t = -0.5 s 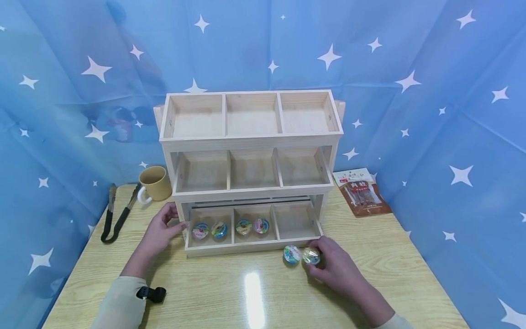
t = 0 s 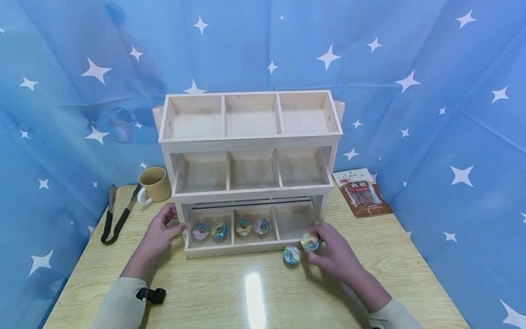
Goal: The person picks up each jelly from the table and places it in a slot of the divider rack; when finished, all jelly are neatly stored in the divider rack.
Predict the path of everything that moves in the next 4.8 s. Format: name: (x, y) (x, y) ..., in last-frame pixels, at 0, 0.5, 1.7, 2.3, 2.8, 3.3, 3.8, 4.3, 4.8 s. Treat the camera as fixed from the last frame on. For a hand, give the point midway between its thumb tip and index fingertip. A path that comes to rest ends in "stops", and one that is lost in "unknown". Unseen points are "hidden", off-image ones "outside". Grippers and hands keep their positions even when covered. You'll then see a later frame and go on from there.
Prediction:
small colorful jelly cup: (310, 242) (294, 224) (285, 224) stops
right hand: (315, 245) (300, 228) (289, 226) (289, 227) (291, 224) (301, 242) (302, 255) (298, 257) (296, 258)

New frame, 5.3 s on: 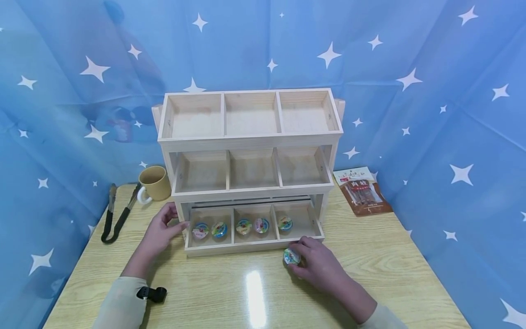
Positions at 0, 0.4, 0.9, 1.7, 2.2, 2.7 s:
small colorful jelly cup: (291, 257) (295, 259) (303, 239) (302, 221) stops
right hand: (296, 258) (300, 261) (309, 241) (308, 223) stops

